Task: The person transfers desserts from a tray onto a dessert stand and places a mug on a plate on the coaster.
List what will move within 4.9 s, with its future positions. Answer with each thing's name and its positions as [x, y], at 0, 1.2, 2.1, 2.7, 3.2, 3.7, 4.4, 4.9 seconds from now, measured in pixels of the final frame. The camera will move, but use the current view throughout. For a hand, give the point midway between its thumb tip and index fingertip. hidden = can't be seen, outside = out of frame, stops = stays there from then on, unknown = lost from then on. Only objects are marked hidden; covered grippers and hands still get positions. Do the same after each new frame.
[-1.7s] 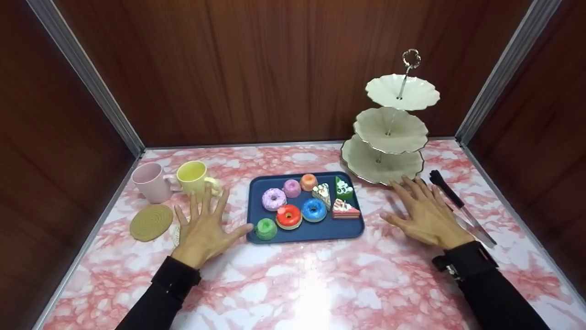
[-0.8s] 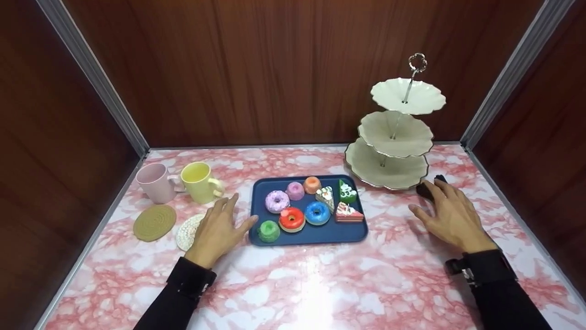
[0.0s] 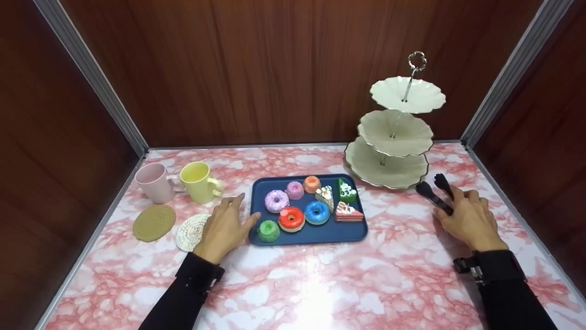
black-tipped metal tongs: [451, 204] [447, 201] [426, 199] [404, 200] [389, 202] [378, 208] [374, 213] [377, 218]
right hand: [445, 193] [454, 200] [436, 197] [413, 197] [396, 199] [387, 205] [386, 214] [387, 217]

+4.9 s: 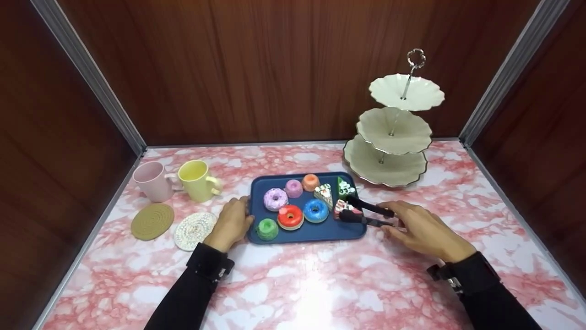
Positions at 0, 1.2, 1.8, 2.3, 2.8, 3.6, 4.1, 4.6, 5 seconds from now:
black-tipped metal tongs: [377, 215] [378, 212] [379, 205] [382, 199] [383, 198] [393, 182] [389, 169] [379, 159] [377, 156]
red layered cake slice: [346, 210] [345, 209] [345, 198] [348, 190] [349, 189] [365, 169] [366, 156] [359, 146] [358, 145]
right hand: [386, 215] [389, 214] [392, 207] [395, 201] [396, 200] [404, 186] [400, 172] [392, 168] [388, 166]

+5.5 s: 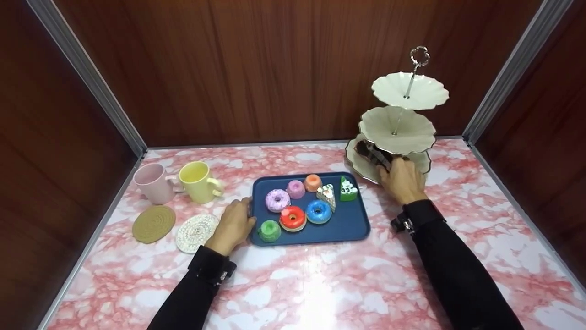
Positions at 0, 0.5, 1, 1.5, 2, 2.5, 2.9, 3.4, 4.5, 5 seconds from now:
black-tipped metal tongs: [379, 158] [379, 160] [377, 166] [375, 175] [378, 185] [373, 196] [371, 200] [371, 201] [372, 202] [375, 197]
right hand: [390, 168] [392, 168] [391, 170] [388, 177] [389, 189] [386, 200] [384, 206] [382, 207] [386, 212] [388, 203]

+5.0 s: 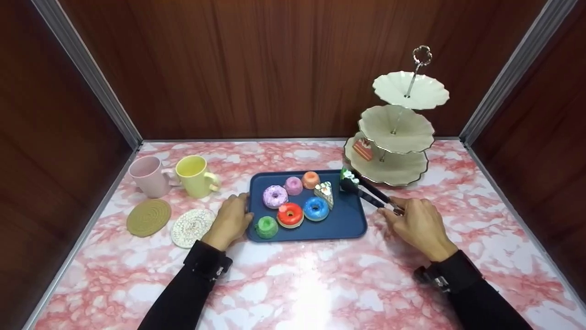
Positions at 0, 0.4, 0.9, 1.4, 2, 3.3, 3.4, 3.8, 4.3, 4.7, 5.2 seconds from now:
black-tipped metal tongs: [373, 195] [382, 188] [399, 182] [411, 181] [417, 174] [413, 164] [413, 164] [415, 168] [416, 172] [412, 173] [401, 177]
green cake slice: [348, 179] [360, 169] [377, 165] [392, 164] [401, 160] [395, 157] stops
right hand: [386, 201] [396, 196] [411, 190] [423, 189] [428, 186] [423, 176] [423, 177] [424, 180] [426, 182] [424, 185] [413, 190]

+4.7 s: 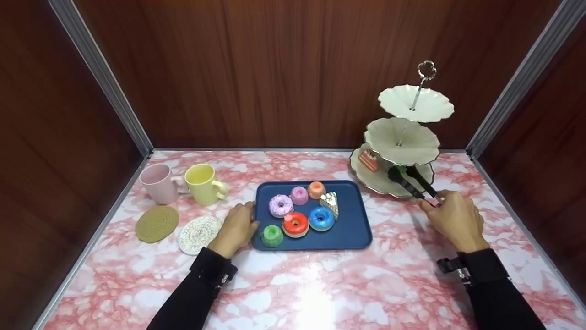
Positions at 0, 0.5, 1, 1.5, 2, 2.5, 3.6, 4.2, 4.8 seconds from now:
black-tipped metal tongs: [418, 185] [406, 188] [393, 190] [380, 197] [367, 203] [357, 208] [358, 207] [365, 205] [377, 196]
cream cake slice with chocolate drizzle: [330, 203] [330, 203] [330, 203] [330, 203] [330, 203] [330, 203] [335, 201] [339, 197] [351, 187]
right hand: [430, 197] [419, 202] [405, 201] [394, 207] [381, 212] [371, 215] [375, 216] [381, 213] [393, 203]

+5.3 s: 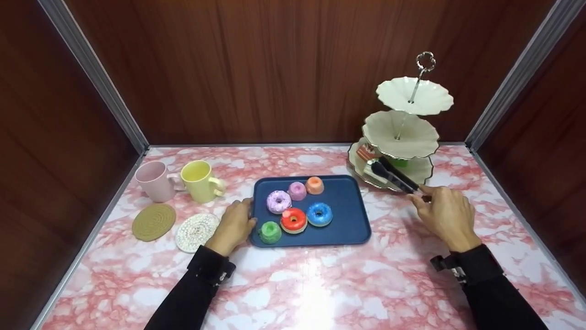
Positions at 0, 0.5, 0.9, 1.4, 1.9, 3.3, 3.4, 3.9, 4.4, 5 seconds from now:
black-tipped metal tongs: [400, 180] [408, 181] [410, 181] [413, 181] [414, 180] [396, 182] [393, 182] [380, 195] [371, 205] [364, 214]
cream cake slice with chocolate drizzle: [375, 171] [383, 172] [385, 173] [387, 173] stops
right hand: [417, 187] [425, 188] [429, 188] [434, 186] [434, 186] [411, 187] [408, 189] [394, 200] [385, 208] [379, 216]

